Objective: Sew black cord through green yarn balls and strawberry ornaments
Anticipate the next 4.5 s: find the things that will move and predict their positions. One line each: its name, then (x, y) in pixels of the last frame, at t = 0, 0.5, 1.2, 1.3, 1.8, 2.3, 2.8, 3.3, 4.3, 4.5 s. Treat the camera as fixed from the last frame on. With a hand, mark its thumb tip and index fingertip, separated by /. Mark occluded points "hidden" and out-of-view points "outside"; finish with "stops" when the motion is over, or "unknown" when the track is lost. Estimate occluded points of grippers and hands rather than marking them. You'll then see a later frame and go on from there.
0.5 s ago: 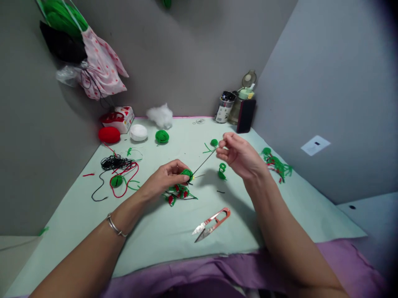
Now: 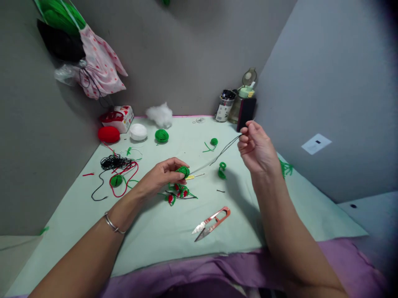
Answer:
small green yarn ball: (183, 172) (181, 164) (180, 163) (180, 164) (180, 164) (180, 163) (181, 165) (177, 165) (178, 159) (176, 160)
black cord with sewing needle: (223, 152) (196, 176) (190, 178) (191, 179) (193, 179) (193, 179) (190, 173) (186, 167) (196, 163) (193, 169)
left hand: (186, 175)/(187, 168) (182, 164)/(184, 159) (183, 168)/(182, 160) (183, 168)/(182, 160) (182, 166)/(184, 160) (182, 169)/(185, 160) (186, 168)/(185, 160) (180, 169)/(180, 165) (181, 164)/(176, 153) (182, 166)/(177, 156)
right hand: (248, 122)/(249, 124) (197, 159)/(192, 159) (193, 167)/(188, 172) (192, 167)/(187, 172) (191, 167)/(186, 169) (190, 168)/(185, 170) (188, 166)/(189, 166) (197, 158)/(195, 162) (203, 157)/(203, 162) (206, 171)/(204, 173)

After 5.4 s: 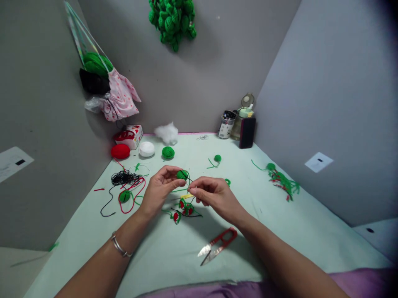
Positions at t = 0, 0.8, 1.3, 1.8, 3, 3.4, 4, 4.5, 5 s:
small green yarn ball: (182, 175) (184, 178) (187, 178) (186, 179) (190, 185) (189, 183) (188, 184) (187, 187) (185, 177)
black cord with sewing needle: (190, 185) (191, 188) (192, 188) (191, 187) (209, 175) (195, 188) (194, 188) (209, 183) (194, 178)
left hand: (186, 180)/(180, 172) (188, 183)/(180, 176) (190, 183)/(183, 179) (190, 185)/(187, 178) (193, 191)/(193, 184) (193, 190)/(192, 181) (193, 189)/(194, 182) (192, 189)/(197, 187) (185, 176)/(187, 173)
right hand: (189, 190)/(189, 193) (190, 188)/(189, 191) (188, 186)/(193, 189) (195, 181)/(195, 182) (225, 157)/(224, 156) (195, 185)/(195, 188) (195, 186)/(194, 189) (221, 166)/(213, 167) (201, 180)/(203, 184)

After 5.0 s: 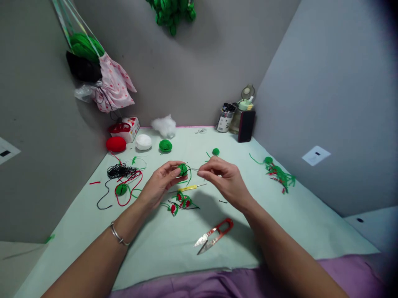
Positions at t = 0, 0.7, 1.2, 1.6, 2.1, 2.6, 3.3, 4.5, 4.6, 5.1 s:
small green yarn ball: (183, 170) (184, 171) (187, 172) (186, 177) (187, 178) (187, 175) stops
black cord with sewing needle: (192, 171) (189, 175) (193, 180) (191, 181) (211, 175) (200, 178) (192, 180) stops
left hand: (183, 169)/(185, 165) (184, 171)/(184, 166) (189, 175)/(185, 170) (192, 181)/(189, 175) (192, 181)/(191, 175) (188, 176)/(189, 170) (188, 178)/(186, 169) (188, 180)/(185, 171) (187, 179)/(184, 170) (190, 180)/(187, 172)
right hand: (199, 172)/(201, 177) (193, 178)/(190, 180) (191, 176)/(195, 177) (193, 177)/(191, 182) (239, 149)/(237, 157) (206, 168)/(203, 170) (199, 175)/(195, 178) (195, 177)/(191, 180) (196, 177)/(191, 179) (192, 176)/(195, 181)

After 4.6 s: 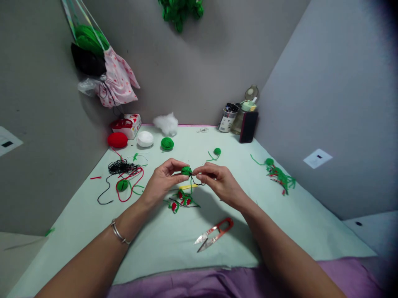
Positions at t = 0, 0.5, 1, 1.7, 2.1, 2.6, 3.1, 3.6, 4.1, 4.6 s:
black cord with sewing needle: (195, 180) (195, 181) (193, 183) (214, 171) (201, 174) (193, 168) (194, 170) stops
left hand: (189, 177)/(186, 168) (192, 178)/(189, 171) (194, 180)/(190, 174) (193, 181)/(188, 175) (186, 167)/(185, 164) (186, 171)/(184, 165) (188, 174)/(185, 166) stops
right hand: (198, 176)/(193, 178) (194, 175)/(197, 180) (195, 176)/(194, 177) (240, 146)/(236, 156) (205, 168)/(203, 173) (199, 172)/(194, 174) (199, 174)/(194, 177) (201, 174)/(198, 178) stops

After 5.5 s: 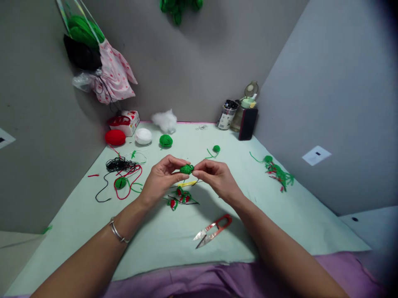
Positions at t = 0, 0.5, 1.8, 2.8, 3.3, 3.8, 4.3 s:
small green yarn ball: (187, 170) (188, 171) (191, 175) (194, 190) (190, 178) (183, 167) (183, 169)
black cord with sewing needle: (195, 178) (197, 176) (197, 171) (210, 172) (210, 171) (192, 168) (191, 168)
left hand: (191, 176)/(184, 167) (191, 177)/(185, 168) (195, 179)/(192, 174) (197, 194)/(196, 188) (192, 182)/(192, 175) (186, 171)/(186, 163) (188, 175)/(183, 166)
right hand: (191, 172)/(195, 175) (197, 173)/(194, 175) (197, 167)/(198, 172) (218, 148)/(221, 150) (229, 143)/(228, 146) (199, 171)/(196, 176) (198, 173)/(195, 179)

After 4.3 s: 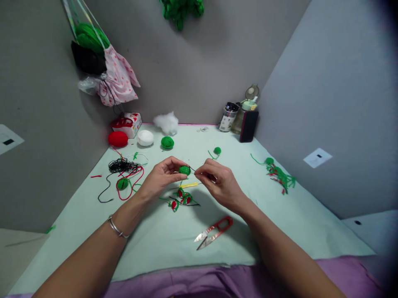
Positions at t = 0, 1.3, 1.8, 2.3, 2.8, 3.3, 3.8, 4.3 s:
small green yarn ball: (185, 171) (191, 179) (197, 188) (195, 185) (186, 171) (186, 175) (180, 172) (183, 173)
black cord with sewing needle: (193, 170) (199, 190) (203, 174) (213, 172) (207, 162) (204, 167) stops
red-handled thread snips: (214, 232) (214, 232) (214, 232) (214, 232) (214, 232) (214, 232) (214, 232) (212, 223)
left hand: (189, 176)/(185, 167) (194, 179)/(195, 173) (201, 188)/(197, 183) (196, 184)/(199, 182) (189, 171)/(192, 170) (190, 173)/(190, 175) (184, 169)/(184, 167) (188, 176)/(190, 170)
right hand: (199, 174)/(197, 180) (197, 170)/(197, 173) (206, 161)/(207, 164) (226, 147)/(233, 150) (224, 148)/(223, 146) (217, 155)/(218, 154) (214, 163)/(216, 160) (221, 226)/(218, 229)

